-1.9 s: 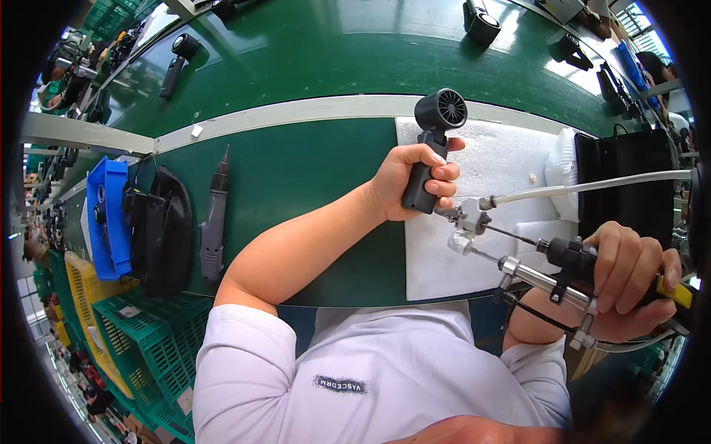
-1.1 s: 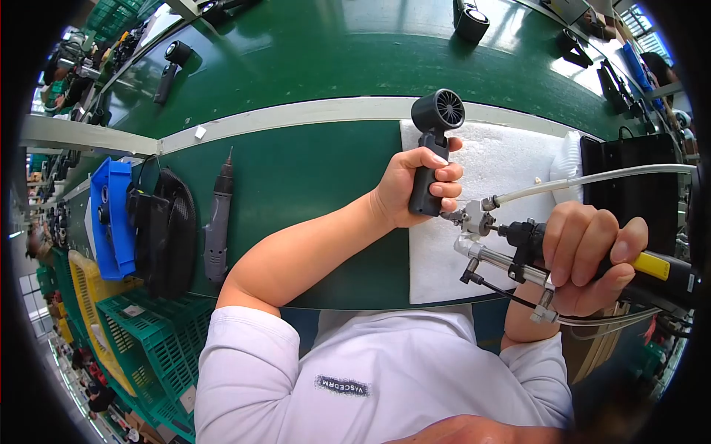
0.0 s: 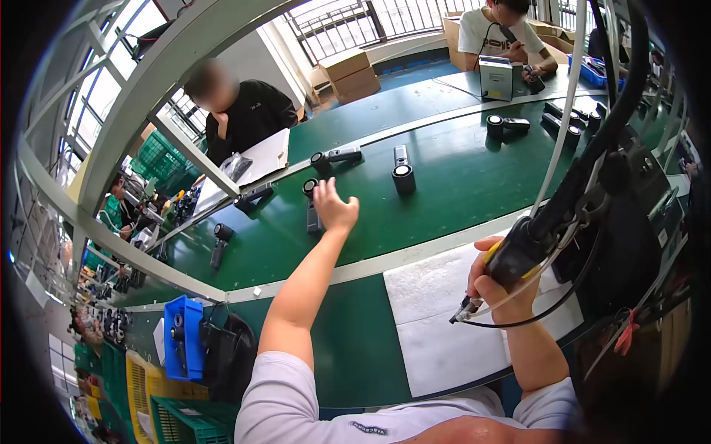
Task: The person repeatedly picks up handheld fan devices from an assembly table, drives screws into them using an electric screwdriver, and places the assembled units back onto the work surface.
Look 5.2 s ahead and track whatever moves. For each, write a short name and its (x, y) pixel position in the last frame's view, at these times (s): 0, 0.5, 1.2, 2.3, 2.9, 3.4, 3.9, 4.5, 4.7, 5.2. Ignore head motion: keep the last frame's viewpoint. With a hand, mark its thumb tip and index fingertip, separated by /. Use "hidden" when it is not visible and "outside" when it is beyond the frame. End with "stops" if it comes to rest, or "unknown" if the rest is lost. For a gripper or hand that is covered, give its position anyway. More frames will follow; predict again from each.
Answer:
black and yellow electric screwdriver: (513, 258) (514, 291) (473, 323) (434, 314) (452, 304) (436, 304) (512, 310) (450, 318) (438, 317) (447, 323)
black handheld fan: (402, 170) (380, 185) (403, 308) (408, 303) (405, 302) (408, 302) (405, 289) stops
left hand: (351, 199)/(332, 180) (395, 191)/(375, 183) (427, 306)/(427, 295) (428, 305)/(430, 291) (428, 302)/(430, 291) (427, 300)/(429, 292) (414, 271)/(421, 275) (415, 293)/(424, 272) stops
right hand: (472, 280)/(477, 245) (464, 306)/(475, 276) (531, 345)/(521, 303) (470, 339)/(467, 306) (503, 322)/(487, 284) (473, 324)/(469, 297) (585, 311)/(559, 285) (500, 321)/(483, 292) (481, 320)/(469, 298) (493, 333)/(485, 297)

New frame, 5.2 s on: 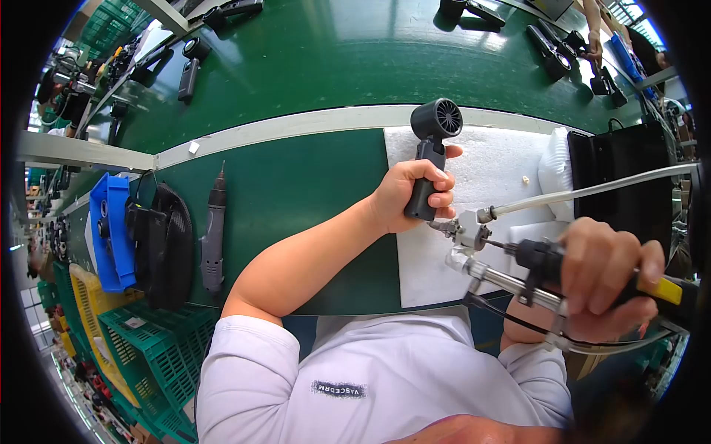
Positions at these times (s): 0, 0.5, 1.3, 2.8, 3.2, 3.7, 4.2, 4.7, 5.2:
black and yellow electric screwdriver: (564, 268) (562, 260) (547, 259) (557, 120) (566, 133) (568, 111) (581, 134) (592, 295) (566, 266)
black handheld fan: (430, 158) (422, 154) (418, 157) (245, 53) stops
black handheld fan: (548, 50) (548, 50) (548, 50) (548, 50) (614, 43) hidden (391, 142) (423, 218) (432, 206)
left hand: (439, 174)/(457, 152) (429, 165)/(454, 146) (423, 174)/(447, 150) (541, 44)/(526, 17) (549, 47)/(518, 24) outside (394, 103)/(393, 98) (450, 220)/(453, 199) (452, 221)/(461, 197)
right hand: (644, 320)/(648, 266) (642, 315)/(642, 263) (612, 296)/(596, 252) (559, 173)/(581, 144) (567, 165)/(585, 140) (558, 170)/(565, 138) (554, 177)/(553, 144) (641, 319)/(642, 270) (637, 333)/(645, 282)

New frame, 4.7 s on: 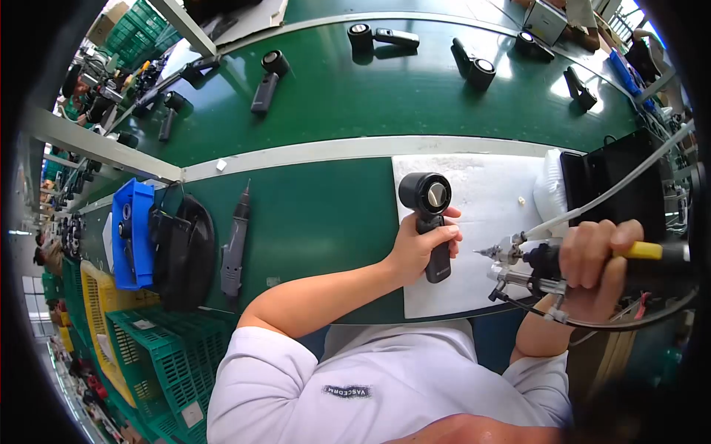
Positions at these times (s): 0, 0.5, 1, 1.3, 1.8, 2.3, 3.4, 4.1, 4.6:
black and yellow electric screwdriver: (572, 260) (547, 243) (533, 250) (591, 261) (554, 235) (541, 234) (543, 258) (534, 254) (547, 252)
black handheld fan: (431, 224) (440, 221) (438, 224) (436, 218) (436, 220) (435, 220) (425, 195) (430, 194) hidden
left hand: (455, 229)/(457, 214) (457, 232)/(464, 212) (454, 233)/(464, 213) (459, 223)/(464, 204) (458, 225)/(465, 213) (456, 222)/(463, 211) (439, 198)/(455, 180) (442, 200)/(460, 187) unknown
right hand: (621, 271)/(614, 233) (621, 283)/(617, 239) (599, 294)/(592, 256) (656, 305)/(653, 268) (624, 281)/(618, 237) (602, 276)/(593, 244) (622, 289)/(612, 249) (613, 285)/(603, 249) (619, 286)/(610, 247)

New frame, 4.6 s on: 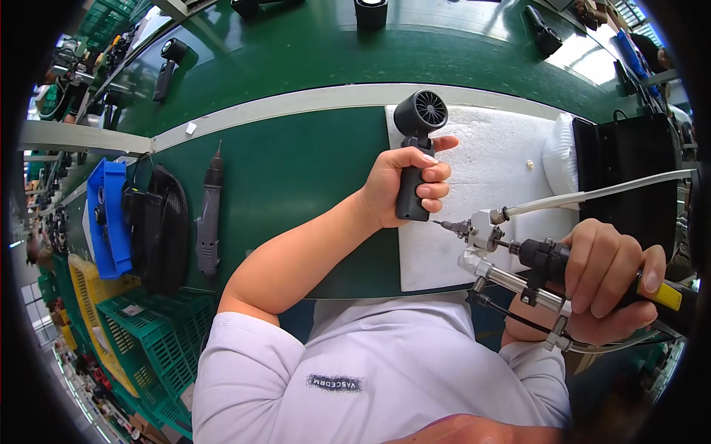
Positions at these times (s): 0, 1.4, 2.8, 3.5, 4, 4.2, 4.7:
black and yellow electric screwdriver: (572, 265) (636, 216) (583, 106) (618, 256) (585, 236) (576, 228) (573, 231)
black handheld fan: hidden (415, 52) (333, 6) stops
black handheld fan: (543, 31) (543, 31) (461, 2) (446, 178) (439, 174) stops
right hand: (645, 332)/(648, 282) (624, 251)/(629, 156) (550, 148)/(565, 113) (670, 288)/(670, 242) (662, 321)/(674, 254) (656, 314)/(662, 249) (646, 323)/(655, 259)

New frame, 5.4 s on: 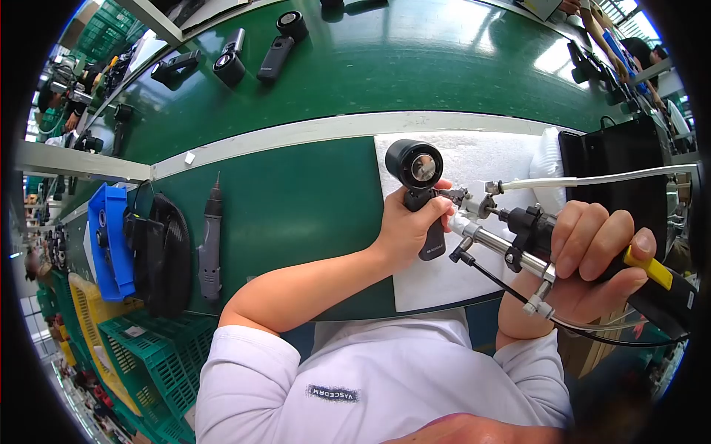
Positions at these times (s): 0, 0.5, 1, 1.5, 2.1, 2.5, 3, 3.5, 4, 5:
black and yellow electric screwdriver: (564, 240) (542, 243) (615, 281) (554, 272) (578, 276) (562, 265) (558, 250) (535, 232) (518, 222) (535, 231)
black handheld fan: (422, 198) (419, 197) (431, 185) (411, 178) (396, 169) (383, 171) (381, 166) (375, 155) (369, 159) (352, 160)
left hand: (447, 203)/(449, 187) (440, 198)/(443, 188) (429, 151)/(437, 161) (434, 193)/(440, 170) (417, 145)/(426, 154) (416, 141)/(419, 166) (406, 141)/(419, 170) (384, 128)/(416, 168) (415, 152)/(417, 167) (396, 143)/(407, 163)
right hand: (641, 301)/(646, 236) (613, 311)/(611, 263) unknown

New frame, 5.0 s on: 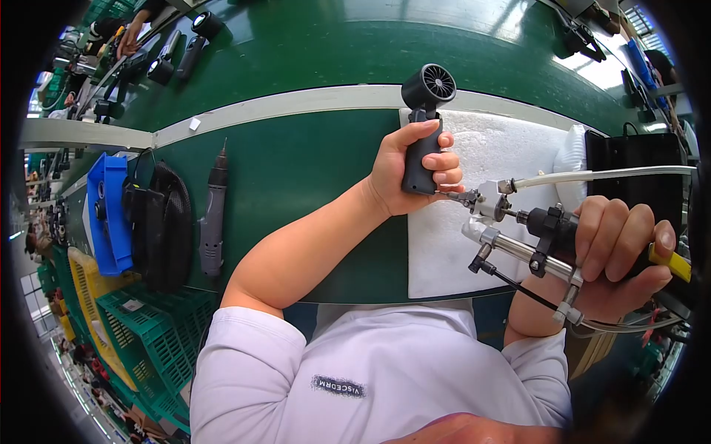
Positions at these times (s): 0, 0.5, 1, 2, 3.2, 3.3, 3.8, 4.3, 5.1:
black and yellow electric screwdriver: (583, 235) (556, 222) (625, 264) (617, 158) (628, 160) (624, 159) (626, 157) (623, 158) (614, 152)
black handheld fan: (423, 128) (419, 128) (417, 142) outside hidden hidden hidden hidden hidden
left hand: (431, 119)/(442, 141) (433, 124)/(441, 144) (426, 108)/(442, 126) (407, 22)/outside (483, 80)/(482, 78) stops
right hand: (665, 295)/(668, 240) (648, 273)/(635, 218) unknown

